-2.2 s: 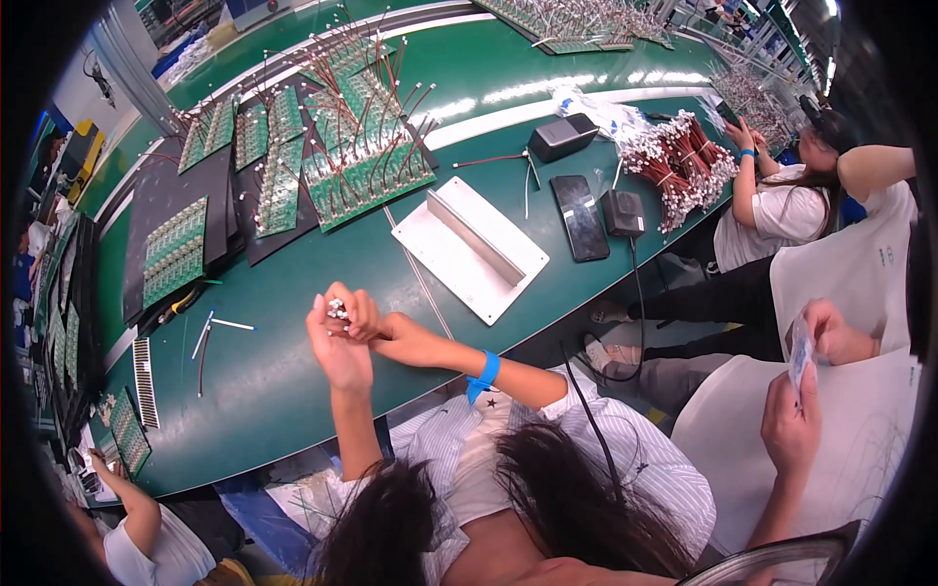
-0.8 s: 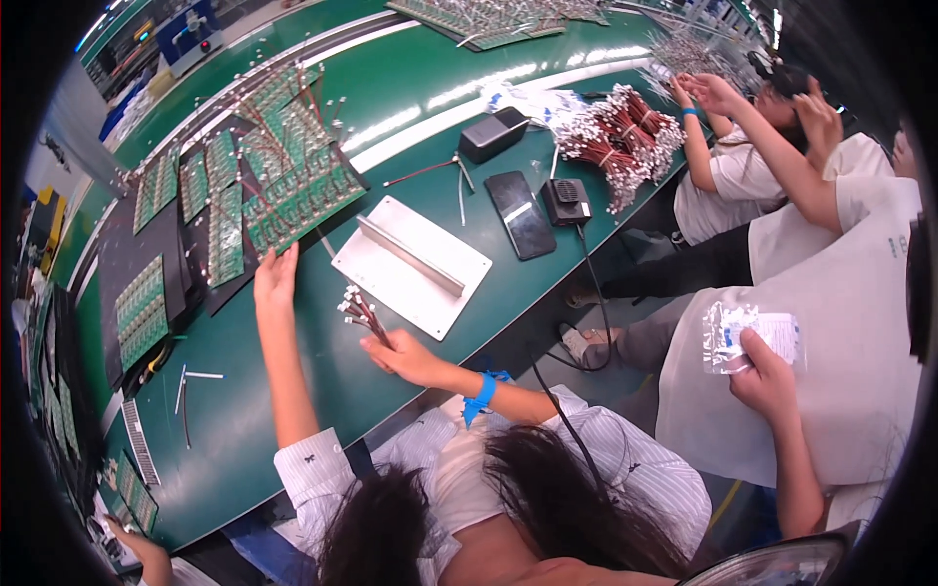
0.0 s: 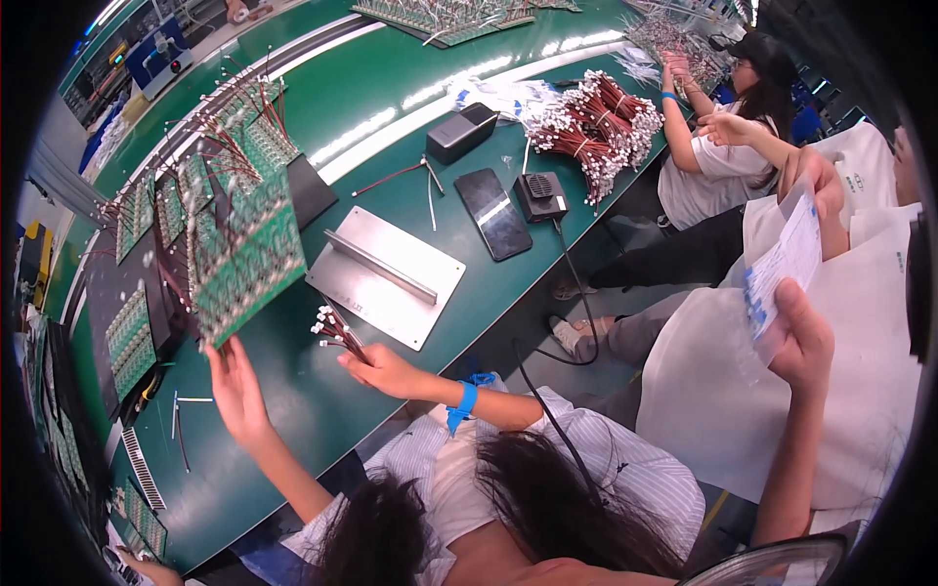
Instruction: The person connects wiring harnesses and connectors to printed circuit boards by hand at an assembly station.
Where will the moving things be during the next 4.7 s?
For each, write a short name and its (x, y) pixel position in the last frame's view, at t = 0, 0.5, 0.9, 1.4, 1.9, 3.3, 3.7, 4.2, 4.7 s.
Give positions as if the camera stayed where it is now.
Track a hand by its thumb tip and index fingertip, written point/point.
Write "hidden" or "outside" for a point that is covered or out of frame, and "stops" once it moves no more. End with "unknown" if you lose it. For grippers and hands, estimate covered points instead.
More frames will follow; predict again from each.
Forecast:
small bunch of red wires with white connectors: (340, 334) (356, 325) (436, 209) (399, 214) (399, 223) stops
green circuit board panel with red wires: (246, 267) (284, 420) (277, 400) (279, 397) (270, 379) stops
clear plastic bag of white wires: hidden hidden hidden hidden hidden (494, 37) (360, 160) (334, 456) (323, 450)
left hand: (206, 355)/(212, 335) (268, 500)/(272, 482) (287, 474)/(286, 452) (291, 474)/(301, 461) (290, 456)/(310, 451) (309, 449)/(287, 451) (279, 442)/(260, 441) (306, 445)/(306, 431) (314, 463)/(314, 470)
right hand: (452, 342)/(458, 347) (360, 352)/(376, 374) (450, 240)/(459, 250) (435, 233)/(441, 214) (474, 176)/(474, 170) (527, 24)/(524, 24) (421, 111)/(408, 109) (329, 404)/(324, 406) (348, 459)/(342, 450)

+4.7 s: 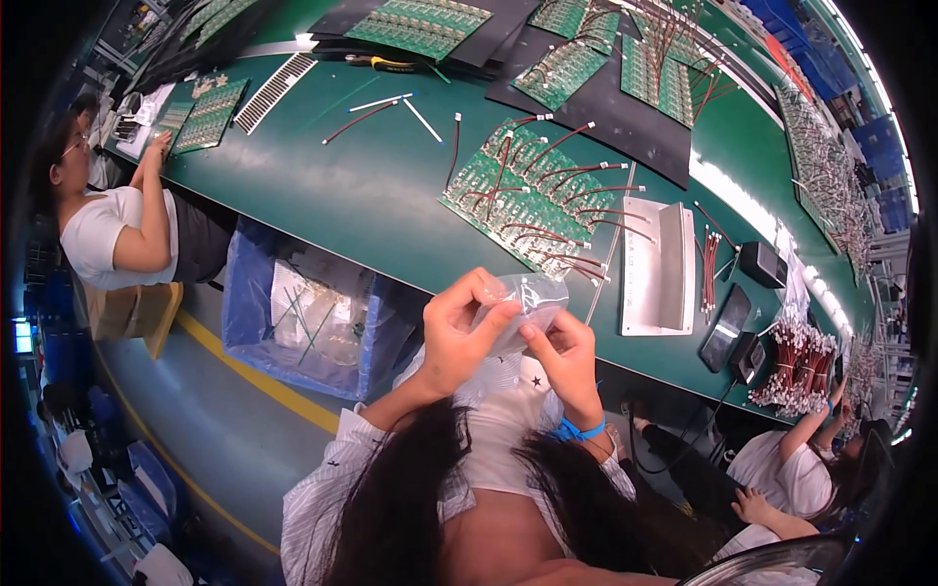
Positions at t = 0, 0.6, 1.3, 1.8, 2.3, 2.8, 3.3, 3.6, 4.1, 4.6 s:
clear plastic bag of white wires: (525, 306) (511, 347) (539, 344) (513, 339) (529, 377) (573, 321) (576, 313) (580, 320) (586, 320) hidden
left hand: (517, 308)/(505, 311) (494, 344)/(509, 330) (513, 349)/(509, 345) (497, 346)/(484, 353) (520, 373)/(514, 387) (530, 366)/(543, 336) (514, 323)/(540, 318) (504, 317)/(527, 312) (501, 282)/(505, 238) (548, 365)/(558, 359)
right hand: (522, 333)/(520, 321) (534, 340)/(541, 331) (556, 358)/(548, 340) (526, 365)/(514, 337) (537, 372)/(535, 363) (645, 273)/(647, 278) (671, 289)/(666, 293) (674, 309)/(668, 306) (623, 328)/(624, 317) (585, 380)/(601, 380)

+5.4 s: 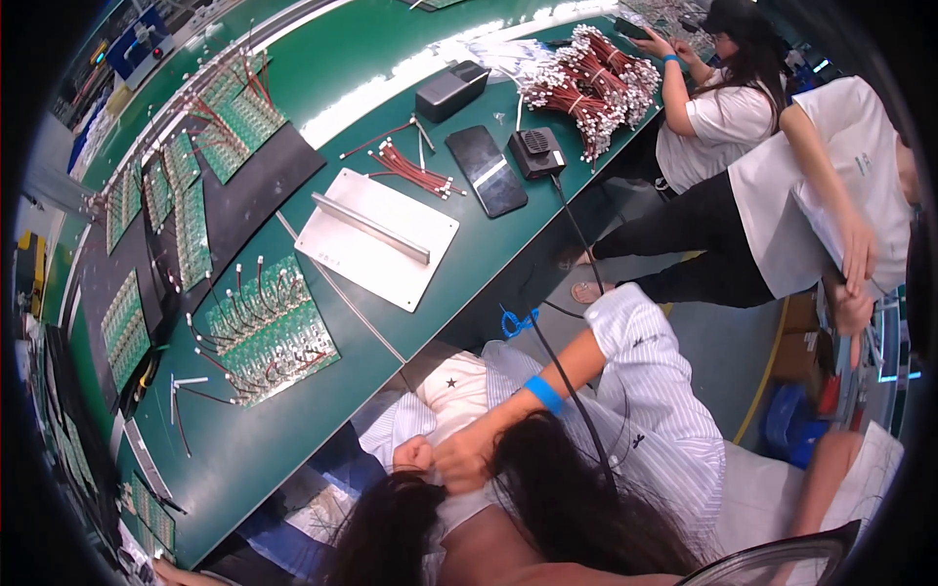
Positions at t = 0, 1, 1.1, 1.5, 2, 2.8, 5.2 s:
left hand: (466, 430)/(466, 436) (417, 438)/(413, 436) (418, 441)/(414, 442) (420, 430)/(424, 441) (430, 413)/(433, 423) (443, 398)/(445, 408) (207, 511)/(198, 484)
right hand: (439, 470)/(439, 465) (429, 433)/(425, 421) (432, 439)/(429, 427) (429, 437)/(431, 428) (420, 434)/(420, 425) (416, 414)/(422, 411) (405, 471)/(401, 466)

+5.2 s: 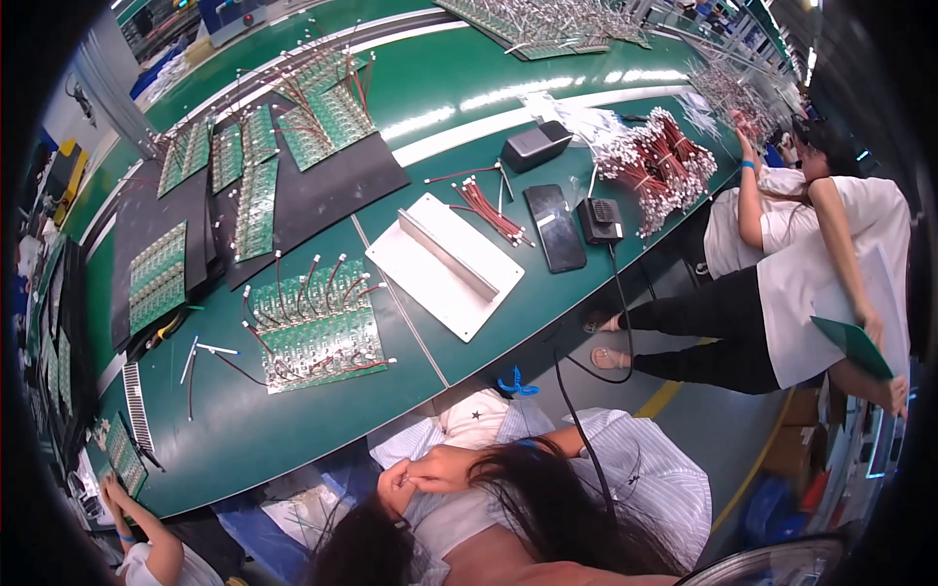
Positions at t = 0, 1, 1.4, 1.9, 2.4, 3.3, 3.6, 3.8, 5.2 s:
clear plastic bag of white wires: hidden hidden hidden hidden (458, 442) (458, 458) (439, 478) (402, 499) (278, 413)
black tweezers: hidden hidden hidden hidden (119, 456) (119, 456) (119, 456) (119, 456) (275, 392)
left hand: (201, 467)/(200, 437) (501, 410)/(501, 405) (499, 419)/(500, 415) (444, 454)/(442, 450) (431, 450)/(437, 446) (432, 457)/(428, 455) (246, 462)/(254, 463) (148, 456)/(148, 464) (252, 393)/(244, 392)
right hand: (420, 484)/(416, 478) (435, 439)/(434, 441) (442, 437)/(443, 435) (449, 461)/(452, 447) (435, 444)/(440, 437) (435, 446)/(419, 444) (409, 468)/(406, 468) (371, 480)/(370, 483) (277, 405)/(284, 399)

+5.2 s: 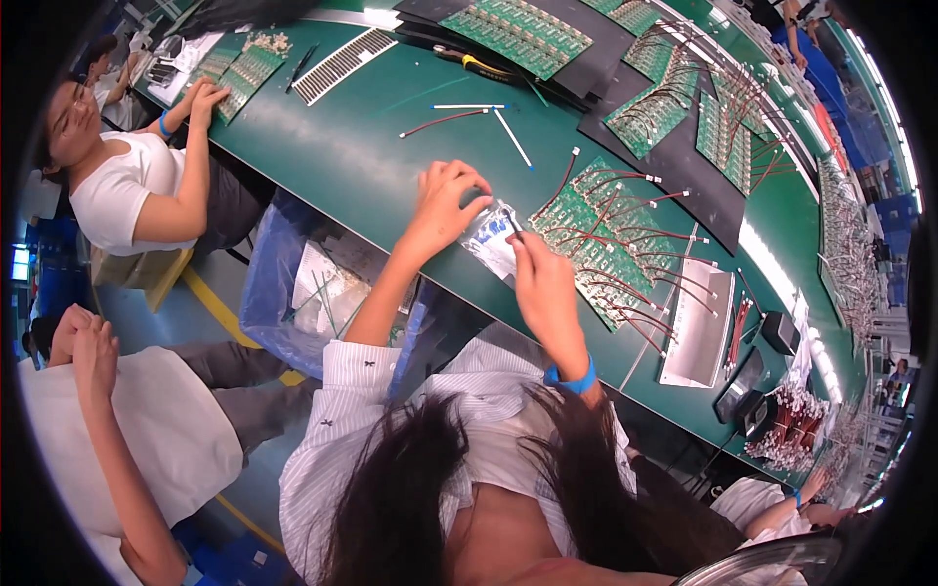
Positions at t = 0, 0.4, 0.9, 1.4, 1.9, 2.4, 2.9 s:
clear plastic bag of white wires: (495, 242) (488, 239) (484, 239) (485, 235) (513, 241) (490, 240) (478, 267)
black tweezers: (514, 227) (497, 225) (493, 228) (489, 228) (479, 213) (469, 200) (450, 265)
left hand: (488, 200)/(482, 190) (478, 198)/(473, 196) (478, 207)/(470, 207) (475, 204)/(468, 201) (489, 228)/(484, 225) (455, 199)/(466, 221) (409, 241)/(437, 252)
right hand: (520, 242)/(520, 243) (510, 248)/(512, 249) (506, 252)/(507, 251) (501, 253)/(503, 248) (488, 238)/(493, 240) (477, 217)/(473, 231) (467, 277)/(467, 313)

